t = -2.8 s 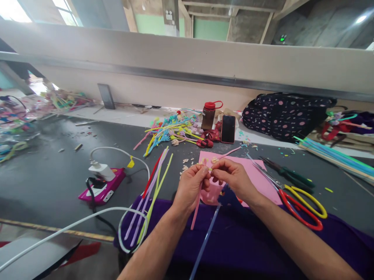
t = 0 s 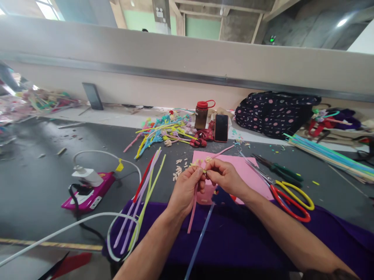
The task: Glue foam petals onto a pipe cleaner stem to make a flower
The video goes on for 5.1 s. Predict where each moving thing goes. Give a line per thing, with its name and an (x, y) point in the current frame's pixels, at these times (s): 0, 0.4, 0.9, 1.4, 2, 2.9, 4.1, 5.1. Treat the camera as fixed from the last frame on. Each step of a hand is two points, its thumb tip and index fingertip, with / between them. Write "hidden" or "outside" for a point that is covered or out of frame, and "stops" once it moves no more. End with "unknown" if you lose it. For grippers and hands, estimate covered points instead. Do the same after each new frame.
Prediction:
right hand: (208, 173)/(207, 174) (209, 173)/(208, 175) (210, 174)/(208, 176) (209, 173)/(207, 175) (210, 174)/(207, 176) (209, 174)/(207, 176) (207, 173)/(206, 174) (230, 180)/(236, 189)

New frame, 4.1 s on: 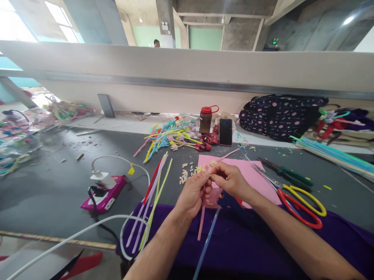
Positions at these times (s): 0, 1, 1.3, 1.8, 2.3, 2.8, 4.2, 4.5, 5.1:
blue hot glue gun: (227, 201) (227, 201) (227, 201) (227, 201) (227, 201) (227, 201) (247, 185) stops
right hand: (213, 176)/(211, 177) (235, 183)/(241, 192) (237, 187)/(236, 192) (243, 181)/(249, 192) (246, 183)/(246, 192) (245, 180)/(249, 186) (254, 197)/(236, 200) (252, 199)/(239, 206) (250, 197)/(241, 207)

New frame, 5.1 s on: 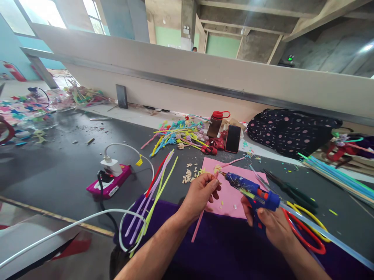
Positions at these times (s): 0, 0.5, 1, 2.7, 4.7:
pink pipe cleaner stem with yellow petals: (203, 208) (203, 208) (203, 208) (203, 208) (198, 201)
left hand: (219, 180)/(218, 186) (220, 180)/(219, 186) (220, 180)/(218, 186) (219, 180)/(218, 186) (211, 174)/(210, 181)
right hand: (256, 207)/(244, 216) (256, 207)/(242, 212) (254, 208)/(249, 226) (253, 209)/(251, 224) unknown

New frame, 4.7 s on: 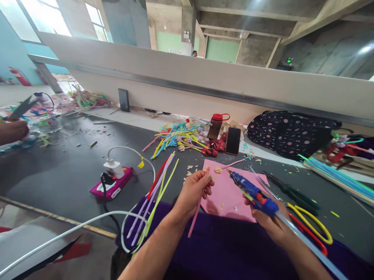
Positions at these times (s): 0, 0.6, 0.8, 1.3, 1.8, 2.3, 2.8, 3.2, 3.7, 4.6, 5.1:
pink pipe cleaner stem with yellow petals: (199, 203) (198, 203) (198, 203) (198, 203) (203, 206) (205, 210) (203, 211) stops
blue hot glue gun: hidden (229, 203) (234, 199) (242, 187) (235, 203) (234, 206) stops
left hand: (212, 175)/(210, 182) (210, 175)/(210, 184) (211, 176)/(210, 184) (211, 176)/(211, 183) (217, 181)/(216, 189) (220, 184)/(220, 194) (219, 183)/(219, 192) (223, 189)/(223, 197) (225, 193)/(225, 202) (227, 194)/(225, 204) (227, 195)/(223, 206)

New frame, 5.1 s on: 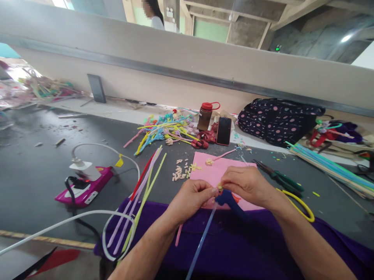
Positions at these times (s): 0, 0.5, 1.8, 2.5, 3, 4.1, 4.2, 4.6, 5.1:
pink pipe cleaner stem with yellow petals: (192, 210) (191, 210) (193, 214) (195, 216) (196, 216) (196, 216) (196, 215) (187, 214) (188, 194)
left hand: (218, 190)/(213, 202) (219, 190)/(214, 201) (205, 187)/(204, 203) (207, 190)/(209, 203) (209, 189)/(210, 204) (207, 189)/(207, 204) (207, 189)/(208, 203) (200, 185)/(200, 199) (197, 158)/(199, 165)
right hand: (225, 186)/(222, 189) (225, 185)/(221, 188) (225, 194)/(219, 173) (221, 201)/(215, 184) (222, 199)/(216, 187) (219, 195)/(214, 185) (219, 194)/(214, 186) (232, 184)/(225, 168) (238, 171)/(237, 172)

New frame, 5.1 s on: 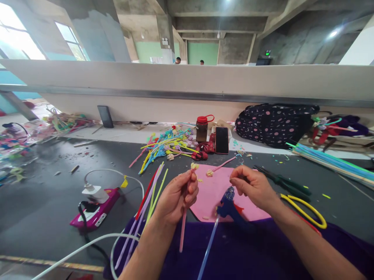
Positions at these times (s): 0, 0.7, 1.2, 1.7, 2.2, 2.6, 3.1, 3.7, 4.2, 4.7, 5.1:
pink pipe cleaner stem with yellow petals: (185, 209) (192, 205) (192, 204) (192, 205) (196, 209) (202, 211) (216, 211) (216, 215) (214, 215) (215, 216) (212, 218)
left hand: (192, 174)/(194, 180) (197, 177)/(201, 185) (197, 177)/(201, 184) (197, 176)/(202, 184) (206, 182)/(210, 190) (223, 191)/(223, 195) (234, 200)/(235, 203) (236, 204)/(234, 211) (234, 203)/(233, 209) (234, 201)/(232, 208) (228, 196)/(230, 203)
right hand: (232, 181)/(233, 183) (226, 166)/(221, 166) (221, 168)/(220, 163) unknown

